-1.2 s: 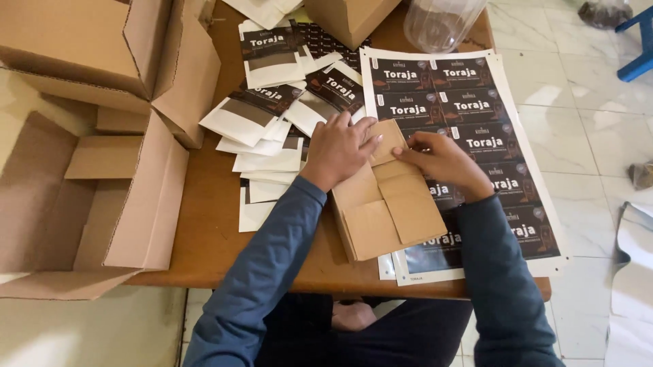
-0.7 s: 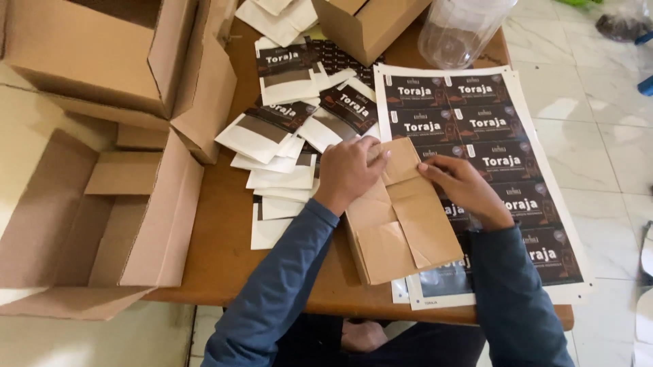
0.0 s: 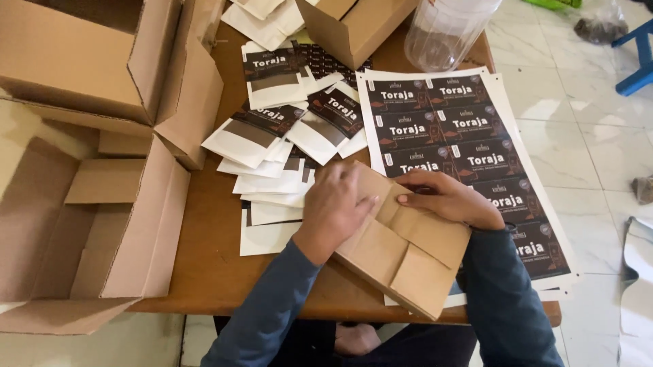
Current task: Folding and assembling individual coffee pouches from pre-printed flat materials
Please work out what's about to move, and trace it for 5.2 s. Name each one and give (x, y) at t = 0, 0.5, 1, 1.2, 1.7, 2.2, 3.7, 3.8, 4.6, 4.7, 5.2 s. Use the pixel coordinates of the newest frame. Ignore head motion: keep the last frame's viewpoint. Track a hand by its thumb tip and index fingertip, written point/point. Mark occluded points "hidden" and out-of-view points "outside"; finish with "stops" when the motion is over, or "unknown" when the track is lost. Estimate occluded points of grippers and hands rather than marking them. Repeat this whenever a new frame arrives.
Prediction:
small closed brown cardboard box: (393, 236) (394, 236) (395, 229) (396, 229) (395, 227) (394, 228) (391, 231) (392, 232) (370, 226) (367, 223) (361, 225)
left hand: (373, 200)/(357, 165) (383, 182)/(382, 174) (381, 181)/(383, 174) (382, 182)/(383, 171) (384, 232)/(382, 218) (377, 225)/(381, 213) (349, 243)/(332, 202) (349, 243)/(332, 202) (325, 244)/(294, 220) (313, 243)/(287, 212) (297, 250)/(268, 192)
right hand: (399, 203)/(387, 188) (430, 206)/(430, 193) (379, 289)/(378, 221) (379, 285)/(383, 220) (379, 286)/(395, 217) (391, 291)/(412, 236) (402, 294)/(463, 244) (400, 294)/(464, 244) (439, 219)/(445, 204) (445, 214)/(443, 204) (413, 205)/(427, 197)

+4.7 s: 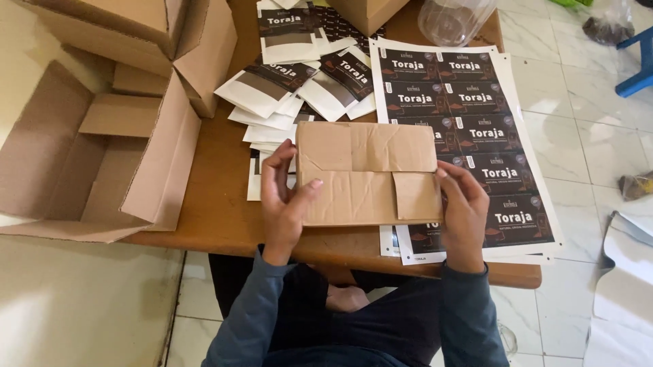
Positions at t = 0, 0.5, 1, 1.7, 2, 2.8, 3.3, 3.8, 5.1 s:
small closed brown cardboard box: (368, 173) (363, 173) (365, 159) (373, 114) (368, 115) (364, 118) (348, 116) (350, 122) (340, 127)
left hand: (319, 182)/(294, 154) (303, 189)/(277, 135) (311, 150)/(286, 116) (313, 93)/(323, 97) (302, 90)/(317, 93) (307, 101)/(307, 84) (270, 104)/(288, 100) (280, 147)/(272, 138) (292, 165)/(265, 152)
right hand: (442, 172)/(440, 165) (414, 159)/(426, 155) (419, 145)/(420, 138) (432, 108)/(414, 110) (435, 106)/(412, 107) (420, 112)/(412, 106) (451, 112)/(420, 107) (405, 145)/(384, 136) (416, 120)/(417, 92)

